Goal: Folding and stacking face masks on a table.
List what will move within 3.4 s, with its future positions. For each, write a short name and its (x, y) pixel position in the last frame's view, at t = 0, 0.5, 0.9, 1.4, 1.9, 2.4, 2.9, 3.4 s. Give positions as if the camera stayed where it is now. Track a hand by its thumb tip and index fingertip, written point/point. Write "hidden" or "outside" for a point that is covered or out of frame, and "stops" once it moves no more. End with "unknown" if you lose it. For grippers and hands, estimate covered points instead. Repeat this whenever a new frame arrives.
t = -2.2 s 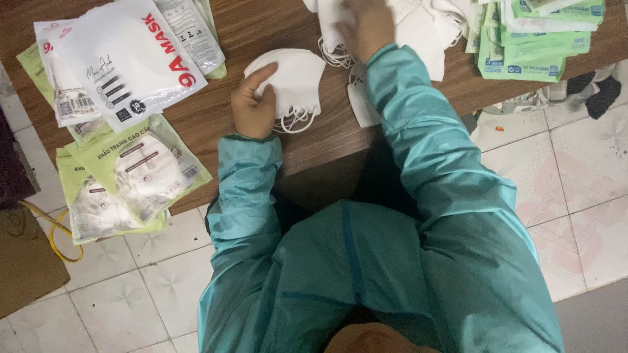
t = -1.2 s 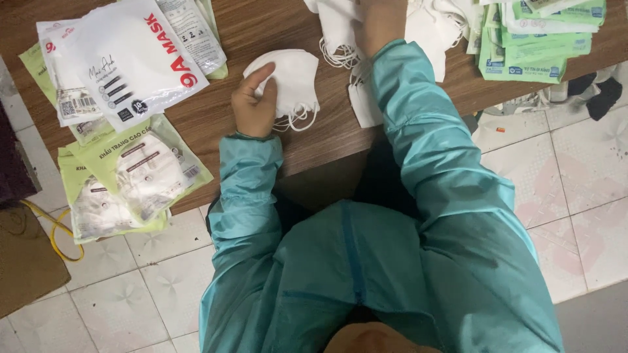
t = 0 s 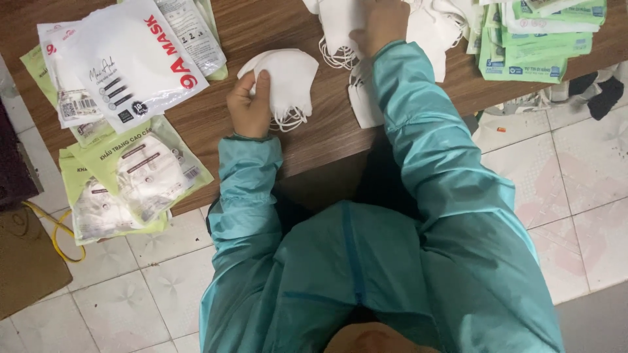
white folded face mask: (341, 22) (341, 20) (320, 41) (289, 74) (286, 76) stops
left hand: (265, 72)/(273, 70) (265, 71)/(273, 69) (263, 71)/(268, 67) (260, 68)/(270, 65) (259, 68)/(267, 63) stops

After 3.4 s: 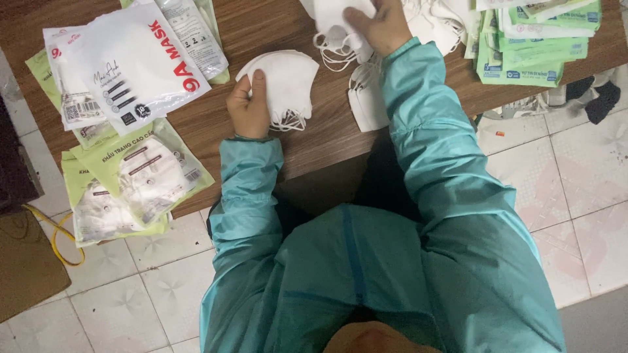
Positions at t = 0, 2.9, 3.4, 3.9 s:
stack of white folded masks: (281, 88) (293, 84) (298, 91) (303, 92)
left hand: (259, 72)/(267, 68) (281, 88)/(280, 79) (283, 82)/(290, 80) (291, 85)/(296, 88)

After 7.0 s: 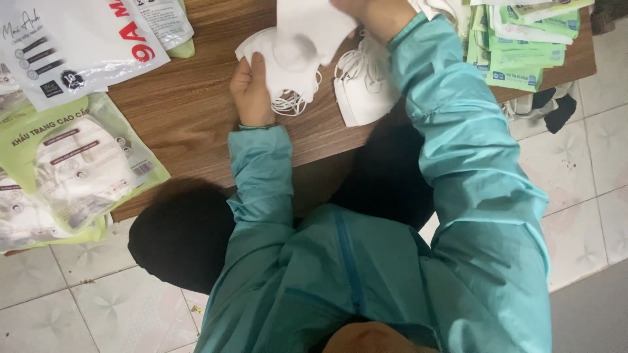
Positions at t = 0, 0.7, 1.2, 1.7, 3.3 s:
white folded face mask: (312, 24) (292, 56) (294, 61) stops
white folded face mask: hidden hidden hidden (333, 5) (314, 9)
right hand: outside outside/(324, 3) unknown

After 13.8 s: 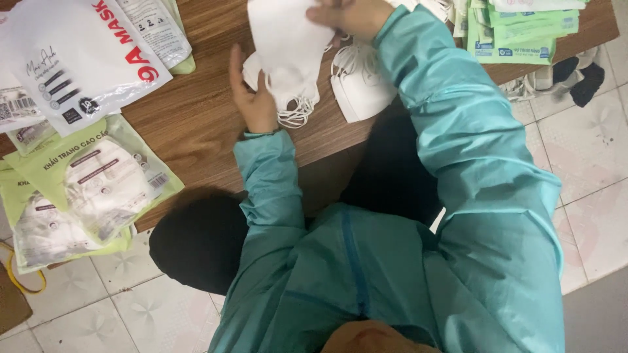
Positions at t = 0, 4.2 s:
left hand: (262, 70)/(237, 49) (186, 25)/(198, 38)

